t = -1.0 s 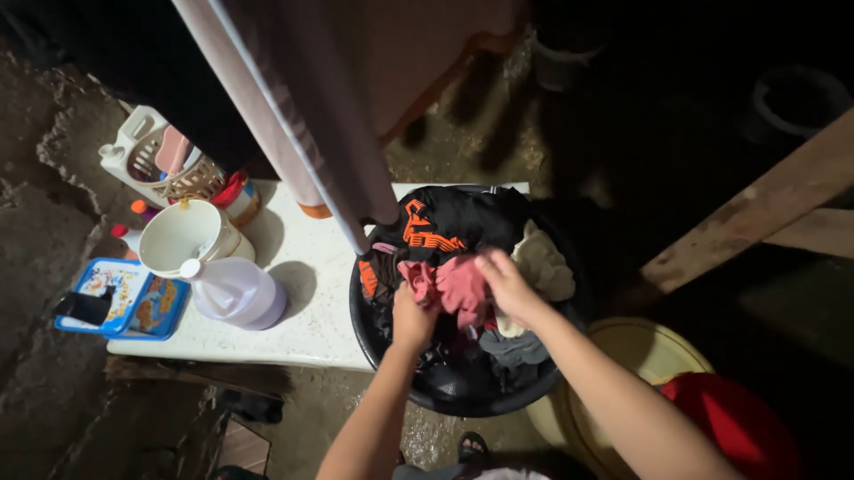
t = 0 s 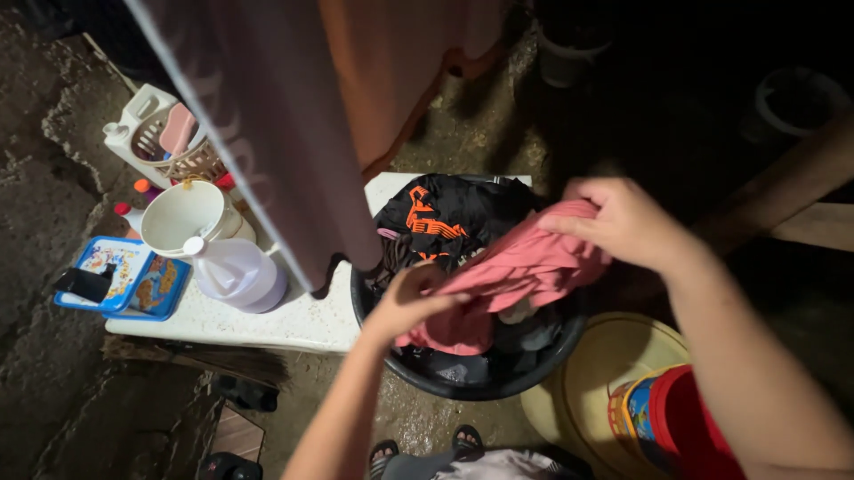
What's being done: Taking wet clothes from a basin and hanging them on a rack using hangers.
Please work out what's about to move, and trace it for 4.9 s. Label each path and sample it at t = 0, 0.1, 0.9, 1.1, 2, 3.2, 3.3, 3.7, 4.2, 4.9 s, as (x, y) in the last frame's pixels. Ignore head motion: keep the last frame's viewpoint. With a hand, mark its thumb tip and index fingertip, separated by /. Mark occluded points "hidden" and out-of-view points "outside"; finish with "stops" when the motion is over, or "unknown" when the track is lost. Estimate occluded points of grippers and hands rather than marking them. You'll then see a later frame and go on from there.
pink shirt: (510, 273) (515, 271) (469, 277) (445, 286) (450, 272) (454, 295) (454, 301) (470, 216) (497, 212) (454, 257)
left hand: (454, 298)/(444, 278) (436, 286)/(425, 293) (386, 289)/(384, 288) (372, 297)/(365, 298) (463, 304)/(448, 299) (487, 246)/(497, 242) (489, 237)/(482, 229) (469, 104)/(482, 101) (470, 85)/(477, 51) (523, 321)/(498, 305)
right hand: (544, 223)/(567, 231) (566, 225)/(582, 218) (519, 163)/(528, 140) (484, 293)/(485, 283) (535, 183)/(527, 184) (529, 176)/(512, 158) (527, 186)/(510, 159) (493, 315)/(482, 300) (523, 274)/(511, 252) (504, 246)/(491, 234)

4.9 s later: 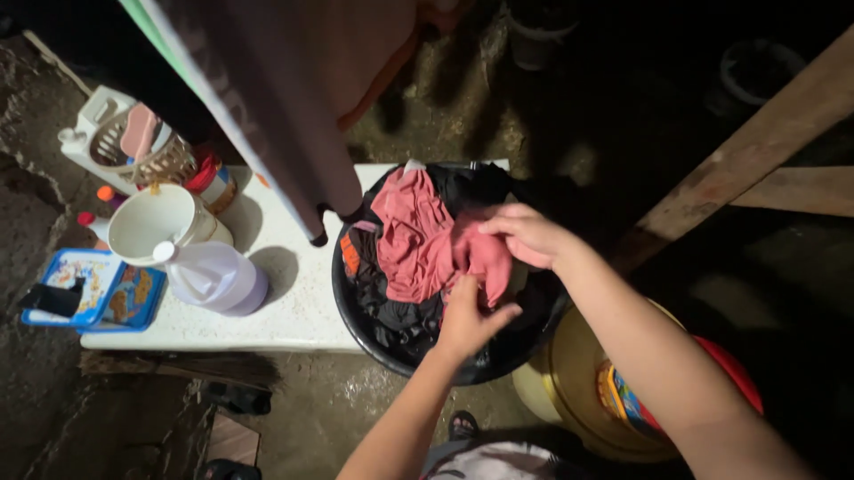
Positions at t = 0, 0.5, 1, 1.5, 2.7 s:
pink shirt: (435, 243) (422, 223) (459, 244) (452, 241) (444, 300)
left hand: (507, 301)/(483, 287) (462, 200)/(457, 212) (435, 284)/(431, 258) (381, 214)/(389, 222) (426, 263)/(427, 257)
right hand: (484, 228)/(470, 217) (482, 248)/(488, 220) (519, 173)/(509, 165) (567, 212)/(550, 193) (497, 238)/(473, 259)

